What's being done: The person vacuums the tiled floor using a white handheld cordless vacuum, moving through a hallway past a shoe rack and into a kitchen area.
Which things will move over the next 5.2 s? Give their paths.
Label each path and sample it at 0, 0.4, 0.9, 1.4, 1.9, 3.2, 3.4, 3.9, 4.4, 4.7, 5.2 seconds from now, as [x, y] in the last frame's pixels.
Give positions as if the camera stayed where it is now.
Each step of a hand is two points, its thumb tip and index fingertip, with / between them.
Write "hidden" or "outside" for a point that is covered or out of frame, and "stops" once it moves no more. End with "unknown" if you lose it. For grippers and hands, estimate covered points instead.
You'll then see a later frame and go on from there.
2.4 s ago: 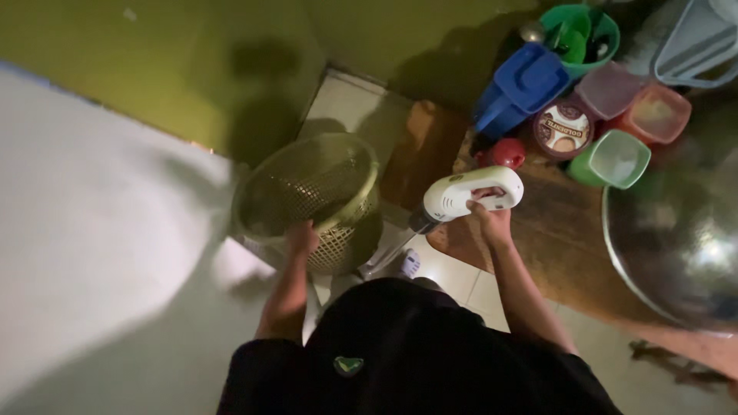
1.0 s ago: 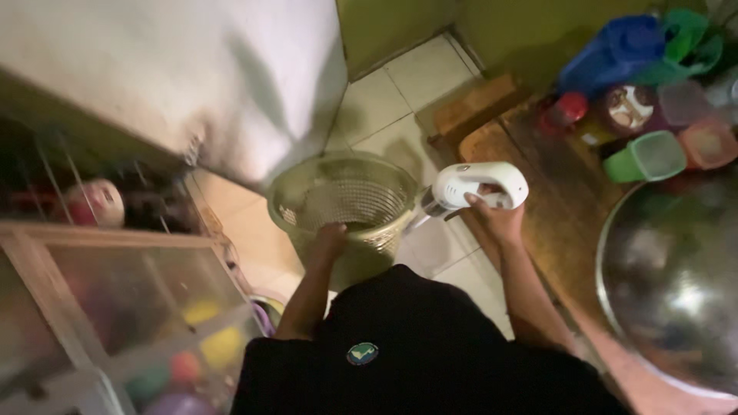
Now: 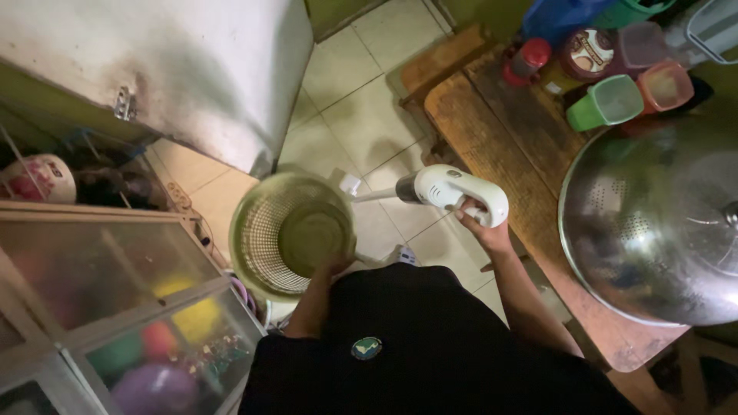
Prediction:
white cordless stick vacuum: [431, 187] [429, 191] [394, 180] [414, 135] [397, 78] [389, 21] [403, 27] [380, 16] [396, 3] [393, 9] outside
green perforated plastic basket: [294, 236] [283, 217] stops
left hand: [348, 236]/[352, 247] [390, 190]/[408, 212] [385, 178]/[395, 192] [362, 150]/[373, 153] [368, 89]/[376, 94] [382, 14]/[383, 35] [387, 24]/[392, 32] [363, 23]/[369, 40] [384, 3]/[391, 19] [383, 8]/[390, 16] outside/[372, 14]
right hand: [458, 216]/[465, 201] [491, 211]/[457, 222] [415, 225]/[410, 223] [414, 177]/[409, 176] [393, 124]/[395, 130] [373, 44]/[367, 67] [390, 41]/[374, 56] [346, 21]/[359, 29] [355, 3]/[357, 17] [353, 16]/[349, 29] [354, 32]/[364, 33]

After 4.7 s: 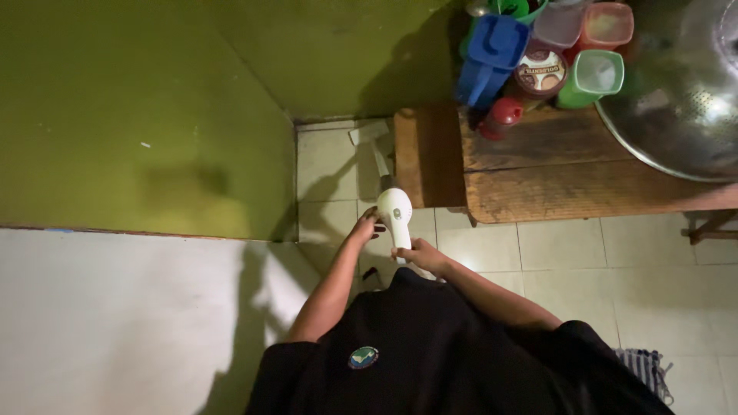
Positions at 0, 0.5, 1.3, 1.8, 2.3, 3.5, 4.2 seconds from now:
white cordless stick vacuum: [393, 204] [391, 222] [389, 226] [384, 210] [376, 203] [434, 218] [514, 245]
left hand: [379, 208]/[383, 202] [367, 219]/[372, 217] [367, 235]/[370, 236] [375, 233]/[379, 231] [368, 232]/[374, 229] [395, 228]/[393, 221] [439, 240]/[446, 236]
right hand: [395, 252]/[393, 257] [421, 266]/[415, 251] [432, 259]/[418, 249] [426, 222]/[414, 220] [419, 213]/[404, 211] [462, 255]/[459, 251] [554, 284]/[549, 283]

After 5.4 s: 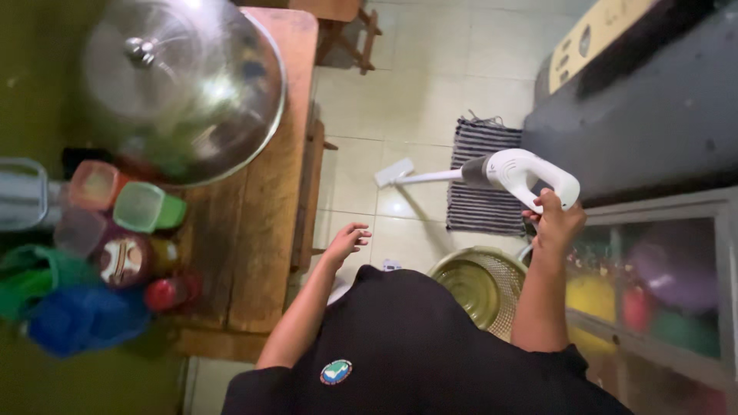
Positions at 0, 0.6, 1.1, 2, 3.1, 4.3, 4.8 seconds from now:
white cordless stick vacuum: [503, 169] [494, 131] [461, 45] outside outside outside outside
left hand: [361, 232]/[367, 227] [401, 149]/[408, 150] [398, 88]/[407, 90] outside outside outside outside
right hand: [546, 193]/[546, 190] [491, 165]/[492, 167] [467, 90]/[472, 63] outside outside outside outside

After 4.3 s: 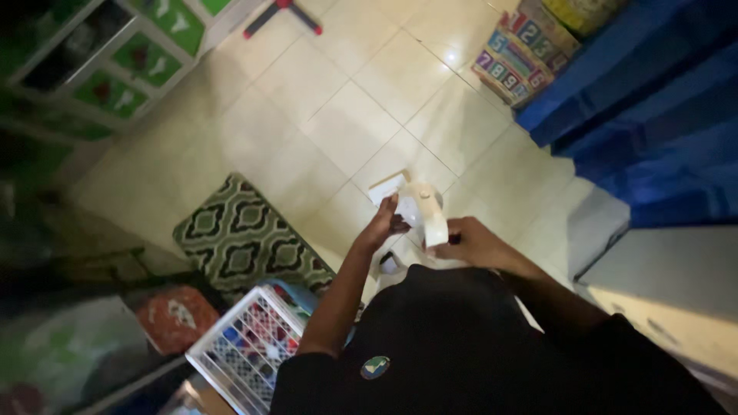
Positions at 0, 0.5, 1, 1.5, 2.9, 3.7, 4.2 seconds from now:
white cordless stick vacuum: [419, 205] [424, 126] [428, 21] outside outside outside outside
left hand: [393, 196]/[396, 197] [405, 127]/[402, 136] [408, 32]/[417, 35] outside outside outside outside
right hand: [434, 255]/[431, 245] [441, 158]/[437, 148] [425, 49]/[423, 46] outside outside outside outside

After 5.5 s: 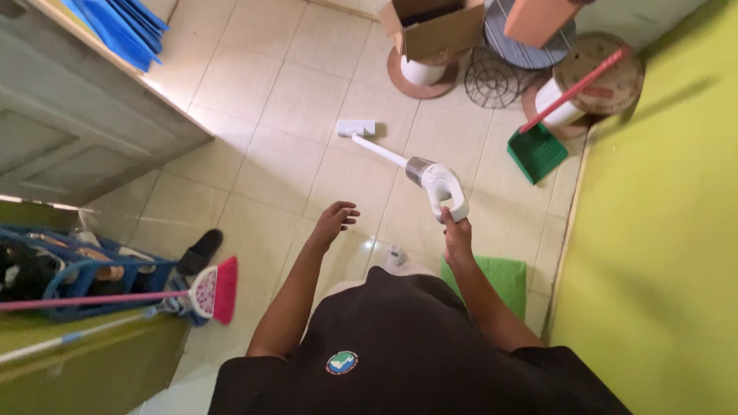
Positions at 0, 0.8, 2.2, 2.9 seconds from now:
white cordless stick vacuum: [434, 180] [403, 8] outside outside
left hand: [347, 211]/[354, 208] [339, 45]/[347, 45] outside outside
right hand: [450, 209]/[446, 209] [431, 37]/[446, 28] outside outside

